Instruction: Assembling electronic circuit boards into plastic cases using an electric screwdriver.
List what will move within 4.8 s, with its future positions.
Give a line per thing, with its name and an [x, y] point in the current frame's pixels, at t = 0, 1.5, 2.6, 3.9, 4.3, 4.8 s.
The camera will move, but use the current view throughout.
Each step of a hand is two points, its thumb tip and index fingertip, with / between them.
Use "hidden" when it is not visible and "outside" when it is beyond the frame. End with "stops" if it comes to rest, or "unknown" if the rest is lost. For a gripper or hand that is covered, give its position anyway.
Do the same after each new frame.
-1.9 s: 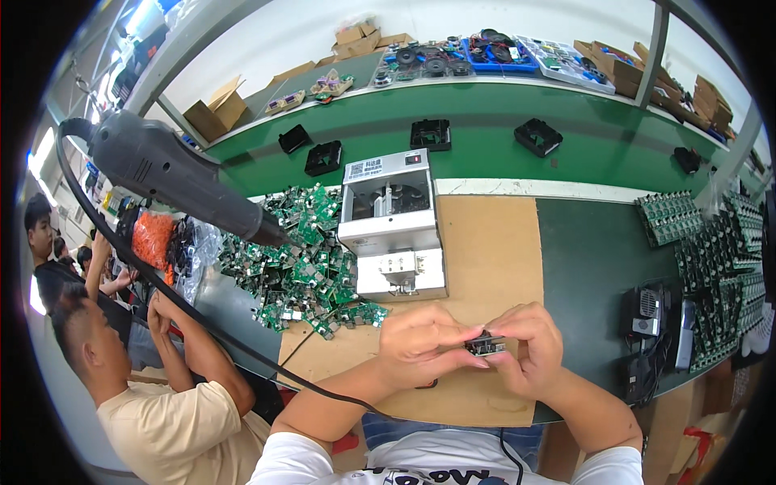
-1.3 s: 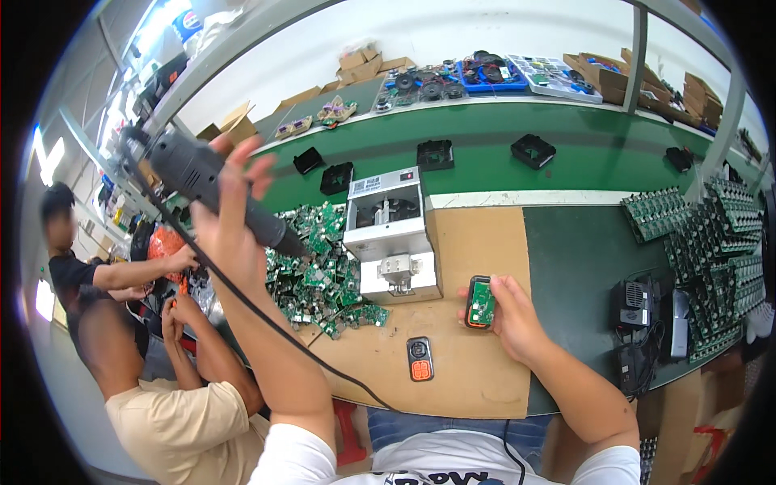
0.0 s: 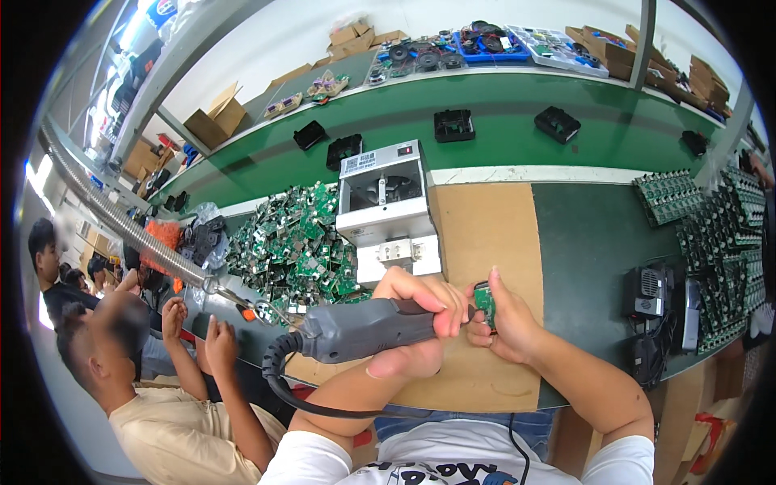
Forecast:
gray electric screwdriver: [376, 327] [177, 183] [177, 183] [177, 183] [299, 185] [313, 277]
black case with orange buttons: [484, 303] [478, 158] stops
small green circuit board: [484, 302] [478, 154] stops
black case with orange buttons: [423, 359] [423, 359] [475, 302] [473, 303] [491, 314] [480, 323]
small green circuit board: hidden hidden [474, 318] [480, 299] [494, 309] [481, 322]
left hand: [354, 384]/[430, 299] [363, 354]/[356, 356] [468, 314]/[462, 287] [330, 265]/[292, 251] [355, 207]/[353, 186] [257, 330]/[367, 271]
right hand: [497, 267]/[469, 297] [512, 179]/[499, 194] [470, 324]/[468, 289] [500, 279]/[488, 278] [501, 275]/[479, 299] [494, 278]/[464, 311]

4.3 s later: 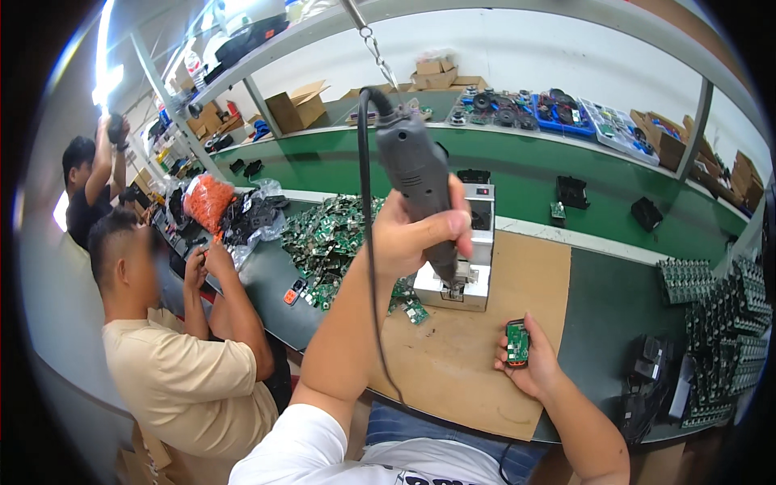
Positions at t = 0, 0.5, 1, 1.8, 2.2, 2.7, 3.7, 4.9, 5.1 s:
gray electric screwdriver: [421, 188] [404, 261] [441, 304] [429, 304] [425, 306] [447, 303] [316, 140] stops
black case with orange buttons: [517, 343] [504, 351] [502, 351] [501, 351] [502, 351] [505, 350] [513, 324] [583, 226] [583, 226]
small green circuit board: [518, 342] [505, 350] [503, 349] [503, 348] [504, 349] [508, 347] hidden hidden hidden
black case with orange buttons: [295, 291] [295, 291] hidden hidden hidden hidden hidden [455, 359] [498, 344]
left hand: [464, 217]/[461, 202] [358, 283]/[449, 269] [403, 346]/[488, 313] [395, 331]/[477, 300] [381, 340]/[477, 300] [420, 338]/[487, 302] [321, 291]/[303, 276] [414, 358]/[405, 335] [429, 321]/[405, 308]
right hand: [531, 315]/[508, 330] [525, 315]/[493, 337] [522, 316]/[493, 339] [526, 315]/[492, 334] [528, 315]/[494, 334] [528, 315]/[500, 335] [516, 312]/[515, 310] [438, 352]/[440, 343] [490, 338]/[496, 331]

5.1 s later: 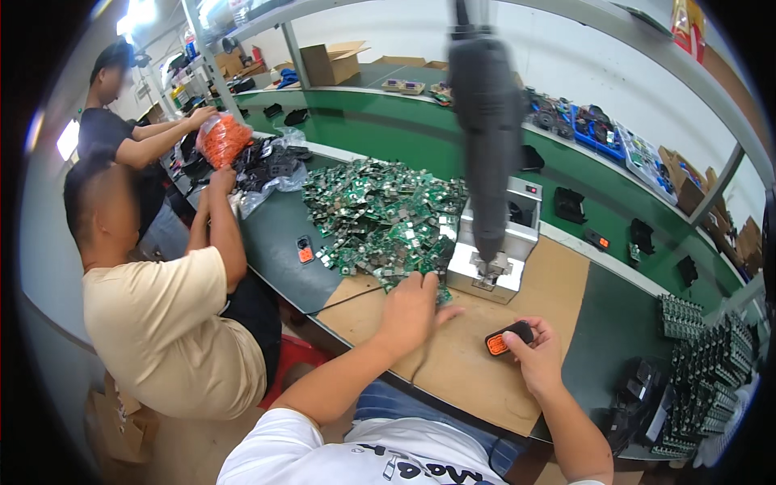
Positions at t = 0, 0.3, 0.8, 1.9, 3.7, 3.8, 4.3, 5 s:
gray electric screwdriver: [487, 139] [487, 139] [487, 139] [487, 139] [485, 278] [492, 281] [403, 236] [404, 232]
black case with orange buttons: [509, 338] [513, 328] [512, 328] [547, 321] [524, 340] [523, 339] [542, 333] [559, 350]
small green circuit board: [441, 295] [436, 316] [501, 344] [541, 334] [524, 340] [523, 339] [543, 334] [565, 355]
left hand: [451, 304]/[430, 288] [437, 332]/[426, 319] [477, 343]/[473, 333] [539, 332]/[540, 317] [526, 315]/[539, 294] [536, 316]/[542, 295] [405, 234]/[494, 227] [416, 237]/[503, 238]
right hand: [511, 332]/[515, 326] [528, 325]/[522, 322] [519, 338]/[514, 319] [550, 329]/[556, 322] [545, 312]/[515, 329] [543, 313]/[514, 330] [562, 307]/[537, 318] [582, 337]/[537, 309]

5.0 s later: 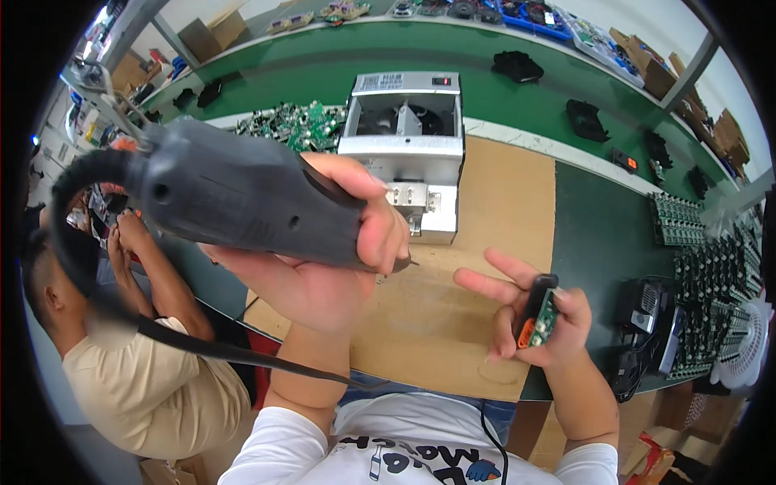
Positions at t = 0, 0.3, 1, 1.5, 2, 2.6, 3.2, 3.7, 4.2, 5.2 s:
gray electric screwdriver: [267, 204] [237, 215] [242, 207] [242, 303] [144, 279] [140, 278] [250, 389] [300, 330] [216, 157] [195, 47]
black case with orange buttons: [533, 312] [536, 328] [523, 340] [488, 302] [484, 303] [487, 303] [483, 306] [486, 303] [493, 285] [553, 123]
small green circuit board: [544, 318] [544, 333] [526, 344] [490, 306] [489, 311] [491, 310] [486, 309] [488, 303] [491, 281] [554, 118]
left hand: [189, 258]/[364, 184] [182, 266]/[358, 174] [201, 263]/[371, 170] [294, 263]/[358, 278] [460, 283]/[488, 284] [426, 311]/[451, 304] [501, 347]/[509, 339] [474, 294]/[507, 302] [298, 293]/[365, 173] [223, 248]/[194, 246]
right hand: [566, 290]/[491, 253] [576, 308]/[504, 239] [573, 367]/[495, 263] [505, 267]/[466, 282] [492, 280]/[458, 307] [493, 279]/[458, 308] [490, 267]/[454, 295] [495, 264]/[467, 287] [514, 251]/[487, 260] [590, 153]/[566, 149]

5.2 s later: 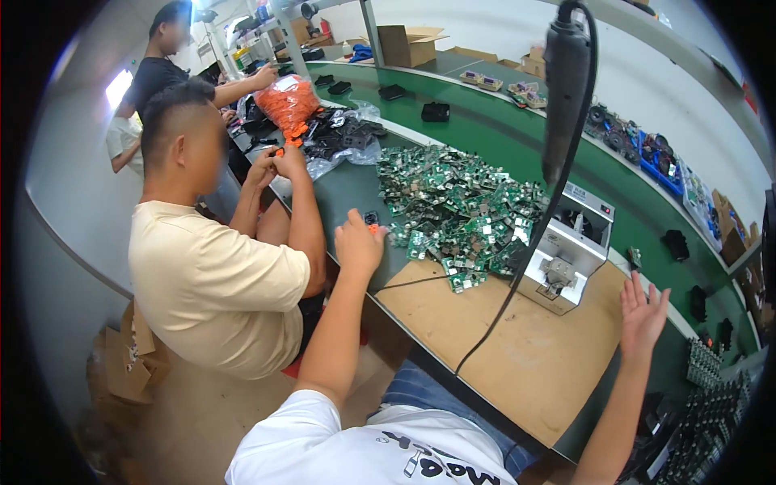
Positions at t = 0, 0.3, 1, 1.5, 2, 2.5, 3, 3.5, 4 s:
gray electric screwdriver: [566, 97] [566, 97] [566, 97] [566, 97] [566, 97] [566, 97] [566, 97] [583, 156] [498, 213]
black case with orange buttons: [372, 222] [367, 226] [551, 346] [540, 357] [568, 341] [564, 346] [564, 348] [578, 353] [572, 356]
small green circuit board: hidden hidden hidden [556, 335] [570, 346] [568, 357] [561, 359] [587, 356] [577, 357]
left hand: [379, 231]/[356, 213] [370, 236]/[351, 220] [475, 253]/[476, 238] [535, 344]/[537, 337] [556, 351]/[567, 319] [554, 355]/[561, 338] [544, 349]/[545, 334] [670, 201]/[660, 202] [598, 240]/[592, 262]
right hand: [663, 289]/[648, 283] [565, 331]/[572, 312] [564, 340]/[550, 332] [557, 343]/[542, 347] [563, 354]/[573, 337] [556, 368]/[572, 347] [560, 360]/[566, 348] [593, 328]/[583, 336] [595, 329]/[569, 338]

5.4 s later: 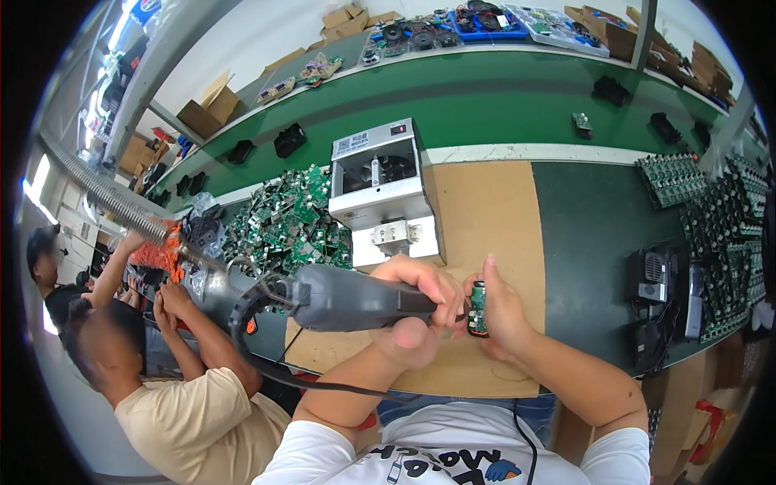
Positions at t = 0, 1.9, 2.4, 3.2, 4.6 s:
gray electric screwdriver: [370, 302] [310, 84] [310, 84] [310, 84] [335, 160]
black case with orange buttons: [478, 308] [520, 125] stops
small green circuit board: [478, 308] [520, 122] stops
black case with orange buttons: [250, 324] [461, 311] [462, 299] [454, 253] [494, 286]
small green circuit board: hidden hidden [349, 288] [477, 279] [491, 292]
left hand: [387, 352]/[434, 291] [323, 297]/[298, 281] [357, 297]/[343, 285] [472, 290]/[459, 258] [358, 150]/[368, 160]
right hand: [493, 256]/[468, 290] [435, 309]/[427, 303] [463, 291]/[445, 291] [488, 277]/[479, 254] [509, 253]/[482, 274]

